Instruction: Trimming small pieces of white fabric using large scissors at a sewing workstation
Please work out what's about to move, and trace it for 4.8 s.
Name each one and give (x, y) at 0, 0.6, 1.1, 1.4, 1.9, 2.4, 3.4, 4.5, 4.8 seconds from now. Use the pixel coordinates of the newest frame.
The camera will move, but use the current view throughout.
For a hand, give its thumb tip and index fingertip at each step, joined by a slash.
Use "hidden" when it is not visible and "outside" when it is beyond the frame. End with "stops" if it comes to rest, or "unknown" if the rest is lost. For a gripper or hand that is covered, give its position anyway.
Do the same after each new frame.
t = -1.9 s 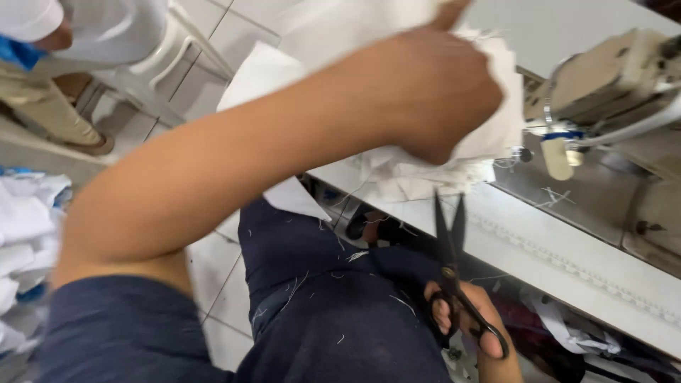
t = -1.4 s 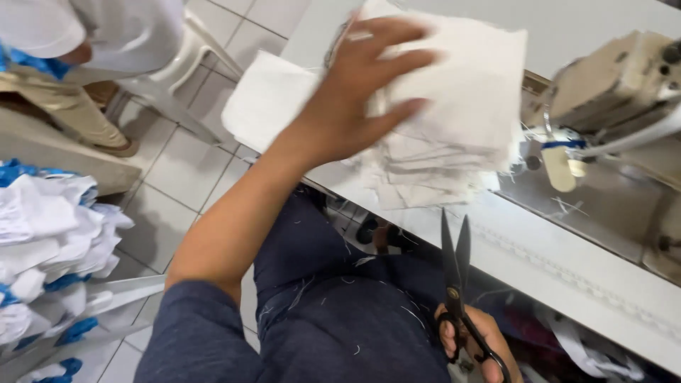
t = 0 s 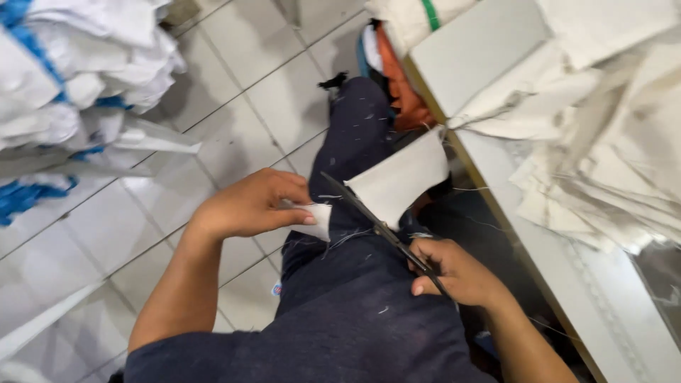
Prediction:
large black scissors: (385, 231) (527, 250) (599, 237) (622, 267) (558, 225) (492, 186) (479, 181) (499, 215) (438, 212)
white fabric pocket piece: (313, 220) (429, 187) (483, 233) (493, 251) (454, 234) (425, 224) (385, 189) (407, 118) (347, 178)
white fabric pocket piece: (399, 181) (422, 136) (422, 136) (422, 136) (422, 136) (422, 136) (422, 136) (435, 144) (355, 168)
white fabric pocket piece: (516, 96) (516, 96) (516, 96) (516, 96) (516, 96) (516, 96) (516, 96) (516, 96) (459, 110)
white fabric pocket piece: (606, 23) (606, 23) (606, 23) (606, 23) (606, 23) (606, 23) (606, 23) (606, 23) (546, 15)
left hand: (320, 218)/(309, 221) (434, 201)/(421, 197) (552, 172)/(572, 139) (496, 97)/(488, 100) (208, 218)/(172, 190) (446, 206)/(442, 207) (370, 181)/(379, 185) (421, 123)/(415, 125) (338, 153)/(333, 153)
right hand: (408, 291)/(418, 270) (531, 304)/(509, 294) (515, 258)/(541, 251) (523, 280)/(548, 259) (486, 254)/(504, 235) (449, 230)/(469, 220) (420, 202)/(461, 185) (463, 269)/(479, 243) (444, 271)/(442, 256)

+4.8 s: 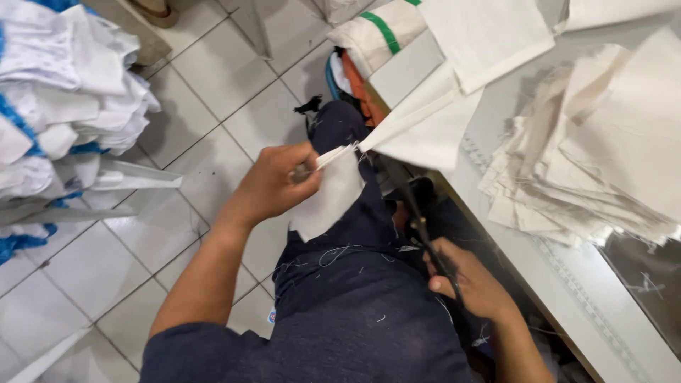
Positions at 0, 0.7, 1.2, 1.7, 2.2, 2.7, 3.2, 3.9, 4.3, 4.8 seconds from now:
large black scissors: (417, 223) (434, 249) (447, 241) (413, 243) (363, 251) (420, 240) (430, 208) (371, 256) (460, 280) (624, 355)
white fabric pocket piece: (332, 189) (348, 215) (371, 235) hidden hidden hidden hidden hidden hidden hidden
white fabric pocket piece: (426, 126) (384, 162) (399, 152) (390, 137) (273, 250) (280, 160) (367, 138) hidden hidden hidden
white fabric pocket piece: (487, 37) (446, 66) (446, 66) (446, 66) (337, 153) (414, 163) (414, 163) (339, 268) (387, 290) (658, 176)
white fabric pocket piece: (617, 11) (617, 11) (617, 11) (617, 11) (468, 92) (471, 96) (471, 96) (365, 157) (386, 171) (386, 171)
white fabric pocket piece: hidden hidden hidden hidden (528, 30) (528, 30) (528, 30) (457, 76) (505, 83) (505, 83)
white fabric pocket piece: hidden hidden hidden hidden hidden hidden hidden (553, 34) (576, 21) (576, 21)
left hand: (315, 177)/(309, 177) (338, 220)/(348, 218) (368, 224)/(373, 231) (417, 176)/(394, 138) (261, 231)/(268, 218) (262, 140)/(276, 134) (361, 102)/(373, 91) (320, 226)/(315, 232) (364, 256)/(369, 259) outside
right hand: (428, 281)/(426, 266) (453, 312)/(435, 286) (443, 281)/(456, 290) (405, 276)/(424, 279) (395, 304)/(397, 285) (435, 296)/(437, 291) (418, 250)/(438, 246) (404, 316)/(403, 295) (515, 372)/(470, 323) outside/(574, 380)

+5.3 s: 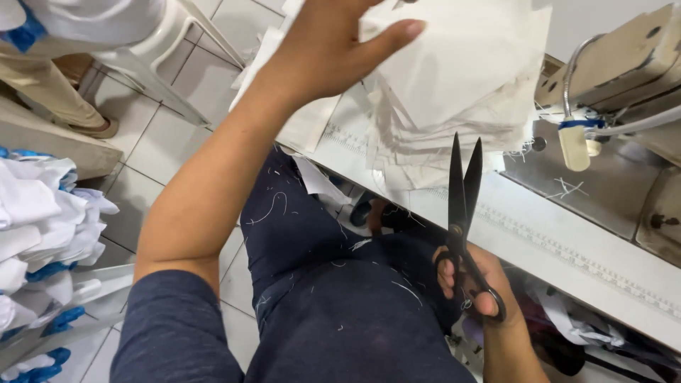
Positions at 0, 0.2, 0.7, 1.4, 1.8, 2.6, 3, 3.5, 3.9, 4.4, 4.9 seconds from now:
large black scissors: (456, 236) (463, 238) (499, 238) (419, 243) (327, 234) (330, 240) (350, 227) (262, 256) (316, 238) (351, 228) (327, 234)
white fabric pocket piece: (319, 181) (319, 181) (319, 181) (319, 181) (283, 211) (205, 139) hidden hidden hidden hidden hidden
white fabric pocket piece: (293, 106) (293, 106) (293, 106) (293, 106) (244, 126) (287, 171) (315, 198) (200, 278) (134, 203) hidden hidden
white fabric pocket piece: (327, 13) (327, 13) (327, 13) (327, 13) (289, 53) (276, 99) (276, 99) (226, 182) (275, 167) (264, 179) (230, 230)
white fabric pocket piece: hidden hidden hidden hidden hidden (338, 28) (338, 28) (258, 92) (292, 82) (292, 82) (250, 112)
left hand: (416, 27)/(412, 5) (447, 60)/(419, 28) unknown
right hand: (489, 305)/(451, 279) (493, 311)/(451, 279) (525, 320)/(473, 282) (446, 302)/(424, 287) (347, 280)/(352, 271) (350, 284)/(360, 280) (366, 276)/(379, 273) (290, 303)/(305, 278) (337, 284)/(349, 278) (366, 274)/(374, 274) (346, 283)/(356, 276)

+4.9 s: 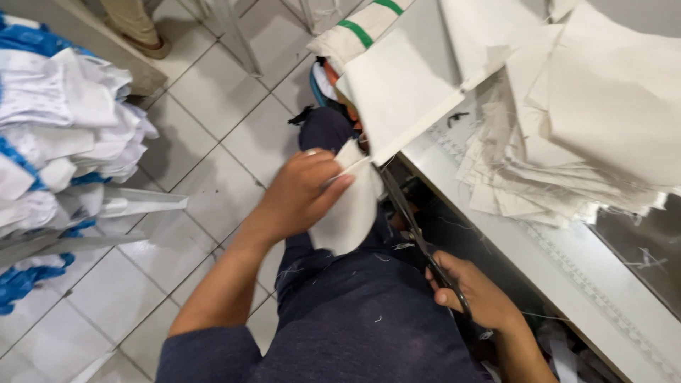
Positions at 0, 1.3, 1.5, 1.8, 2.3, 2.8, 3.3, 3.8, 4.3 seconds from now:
large black scissors: (415, 234) (424, 242) (396, 231) (328, 236) (407, 240) (405, 226) (374, 232) (422, 230) (392, 233)
white fabric pocket piece: (402, 87) (370, 162) (333, 204) (262, 263) (271, 76) hidden hidden hidden hidden
white fabric pocket piece: (490, 32) (490, 32) (332, 98) (294, 162) (373, 158) (342, 201) (254, 191) (328, 122) hidden
white fabric pocket piece: hidden (458, 36) (458, 36) (402, 71) (420, 70) (389, 89) (362, 131) (362, 131) (318, 204)
white fabric pocket piece: hidden hidden hidden hidden (493, 39) (493, 39) (493, 39) (493, 39) (383, 130)
left hand: (349, 177)/(327, 190) (368, 181)/(367, 159) (327, 190)/(322, 192) (266, 234)/(253, 228) (289, 126)/(300, 97) (340, 187)/(316, 201) (234, 178)/(227, 141) (341, 151)/(340, 136) (313, 193)/(308, 201)
right hand: (435, 293)/(429, 284) (437, 291)/(429, 286) (414, 285)/(415, 279) (353, 294)/(365, 275) (429, 298)/(421, 289) (422, 280)/(421, 274) (404, 289)/(408, 279) (416, 260)/(435, 269) (413, 284)/(423, 279)

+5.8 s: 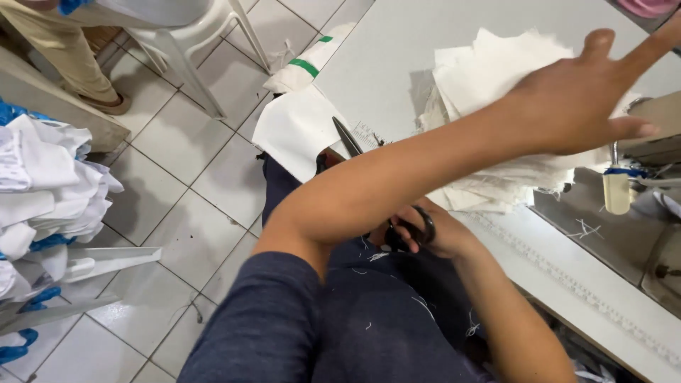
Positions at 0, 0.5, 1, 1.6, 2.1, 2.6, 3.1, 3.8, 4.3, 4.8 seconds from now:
large black scissors: (378, 181) (364, 173) (382, 180) (531, 209) (455, 203) (422, 182) (393, 185) (366, 180) (391, 183) (393, 125)
white fabric pocket piece: (298, 128) (296, 128) (301, 105) (587, 5) (418, 157) (345, 190) (296, 177) (282, 208) (291, 149) (319, 171)
white fabric pocket piece: hidden hidden hidden hidden (455, 39) (352, 78) (286, 115) (260, 141) (262, 81) (282, 86)
white fabric pocket piece: hidden hidden hidden hidden hidden (439, 4) (332, 34) (332, 34) (303, 1) (333, 56)
white fabric pocket piece: hidden hidden hidden hidden (523, 38) (461, 28) (379, 60) stops
left hand: (641, 114)/(665, 12) (267, 73)/(303, 97) (276, 35)/(278, 24) (510, 35)/outside (406, 121)/(473, 69) (316, 159)/(347, 104) (266, 172)/(291, 123) (229, 187)/(248, 163) (361, 74)/(332, 78) (343, 129)/(327, 117)
right hand: (391, 203)/(402, 228) (388, 198)/(389, 223) (382, 212)/(397, 230) (540, 282)/(506, 261) (472, 275)/(464, 261) (443, 205)/(418, 221) (416, 213)/(402, 226) (388, 212)/(389, 228) (407, 197)/(412, 233) (426, 142)/(403, 176)

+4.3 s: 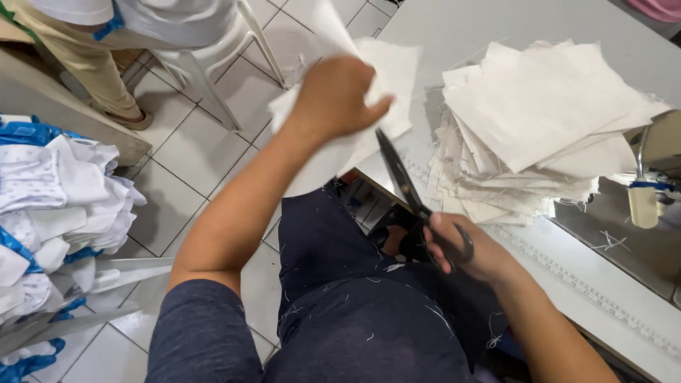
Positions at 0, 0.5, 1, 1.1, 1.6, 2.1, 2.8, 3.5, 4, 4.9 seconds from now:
large black scissors: (415, 202) (416, 145) (407, 198) (410, 192) (426, 192) (610, 266) (409, 222) (642, 252) (660, 256) (660, 256)
white fabric pocket piece: (317, 170) (342, 191) (321, 192) (321, 193) (319, 196) (299, 195) (294, 261) (356, 272) (339, 274) (305, 277)
white fabric pocket piece: (289, 106) (308, 110) (283, 116) (280, 116) (283, 119) (266, 94) (311, 132) (414, 161) (379, 151) hidden
white fabric pocket piece: (335, 37) (361, 84) (331, 94) (332, 93) (326, 102) (304, 119) (373, 205) (437, 223) (465, 289) (382, 247)
left hand: (385, 97)/(356, 102) (366, 149)/(350, 138) (344, 141)/(324, 136) (343, 143)/(323, 137) (351, 175)/(324, 140) (292, 138)/(281, 151) (308, 191)/(270, 207) (393, 224)/(395, 222) (364, 237)/(359, 232) (372, 221)/(386, 196)
right hand: (432, 217)/(437, 252) (450, 162)/(427, 194) (432, 217)/(429, 248) (428, 203)/(429, 233) (437, 224)/(446, 244) (599, 318)/(619, 336) (432, 280)/(427, 266) (584, 302)/(613, 264) (494, 291)/(486, 296) (393, 233)/(412, 227)

